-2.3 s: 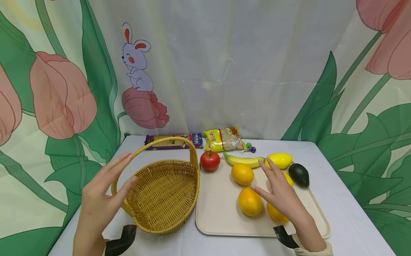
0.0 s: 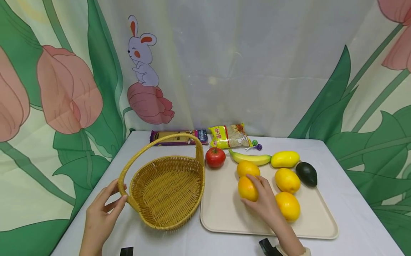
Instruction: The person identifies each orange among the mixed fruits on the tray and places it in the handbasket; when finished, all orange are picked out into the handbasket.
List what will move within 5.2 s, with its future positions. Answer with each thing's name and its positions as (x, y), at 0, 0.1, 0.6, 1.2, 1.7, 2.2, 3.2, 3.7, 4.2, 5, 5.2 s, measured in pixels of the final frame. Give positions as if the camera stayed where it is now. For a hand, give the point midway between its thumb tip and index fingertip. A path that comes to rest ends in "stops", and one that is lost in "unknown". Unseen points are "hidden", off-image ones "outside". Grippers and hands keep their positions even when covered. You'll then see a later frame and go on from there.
round orange: (249, 188) (247, 184) (231, 172) (214, 164) (203, 164) (183, 166) (164, 164) (161, 163) (155, 164) (155, 166) (155, 167)
right hand: (247, 188) (244, 184) (228, 172) (210, 165) (198, 165) (179, 168) (159, 165) (157, 163) (150, 163) (151, 165) (151, 166)

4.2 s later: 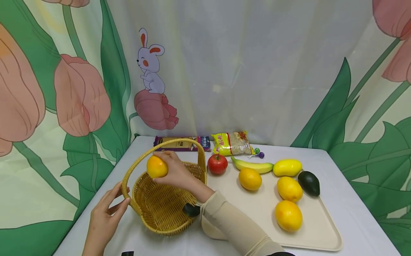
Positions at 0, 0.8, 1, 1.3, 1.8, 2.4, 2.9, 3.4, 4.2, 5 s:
round orange: (158, 167) (159, 169) (158, 171) (157, 174) (155, 178) (155, 180) (156, 182) (156, 183) (155, 185) (156, 187)
right hand: (154, 166) (155, 169) (154, 170) (154, 173) (152, 177) (151, 180) (153, 183) (152, 184) (151, 186) (150, 176)

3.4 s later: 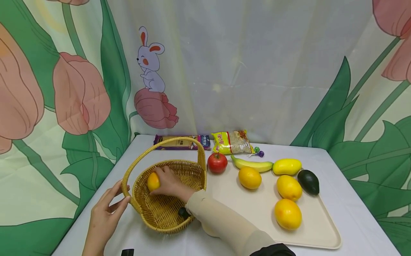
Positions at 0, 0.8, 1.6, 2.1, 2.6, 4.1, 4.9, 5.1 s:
right hand: (152, 183) (151, 185) (149, 175) (154, 169) (158, 168) (181, 167) (208, 160) (222, 159)

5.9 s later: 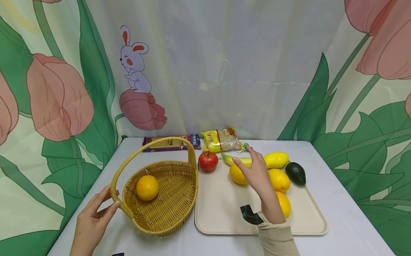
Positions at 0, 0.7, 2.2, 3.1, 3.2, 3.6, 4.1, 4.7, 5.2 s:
oval yellow-orange citrus fruit: (240, 174) (240, 174) (238, 173) (235, 172) (235, 172) (236, 172) (235, 172) (235, 172) (235, 164)
right hand: (242, 152) (246, 161) (242, 170) (237, 168) (237, 168) (239, 170) (238, 170) (238, 169) (239, 162)

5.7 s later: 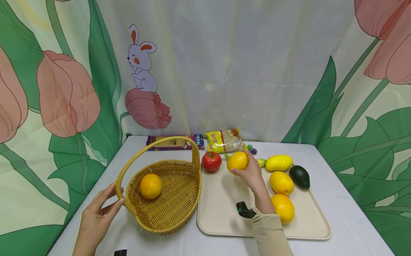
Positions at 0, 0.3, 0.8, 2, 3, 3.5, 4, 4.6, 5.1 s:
oval yellow-orange citrus fruit: (238, 162) (236, 162) (230, 161) (221, 161) (211, 163) (206, 165) (200, 166) (190, 168) (184, 168)
right hand: (241, 160) (239, 159) (233, 158) (223, 159) (212, 161) (207, 162) (200, 164) (189, 166) (182, 166)

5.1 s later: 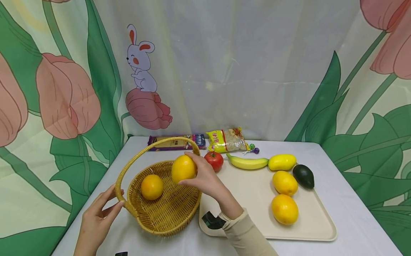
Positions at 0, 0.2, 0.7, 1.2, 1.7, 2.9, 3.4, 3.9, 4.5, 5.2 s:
oval yellow-orange citrus fruit: (184, 169) (182, 168) (180, 166) (178, 166) (175, 168) (171, 172) (171, 174) (173, 178) stops
right hand: (183, 167) (181, 167) (179, 164) (177, 163) (174, 165) (170, 168) (170, 171) (171, 176) (173, 174) (175, 169)

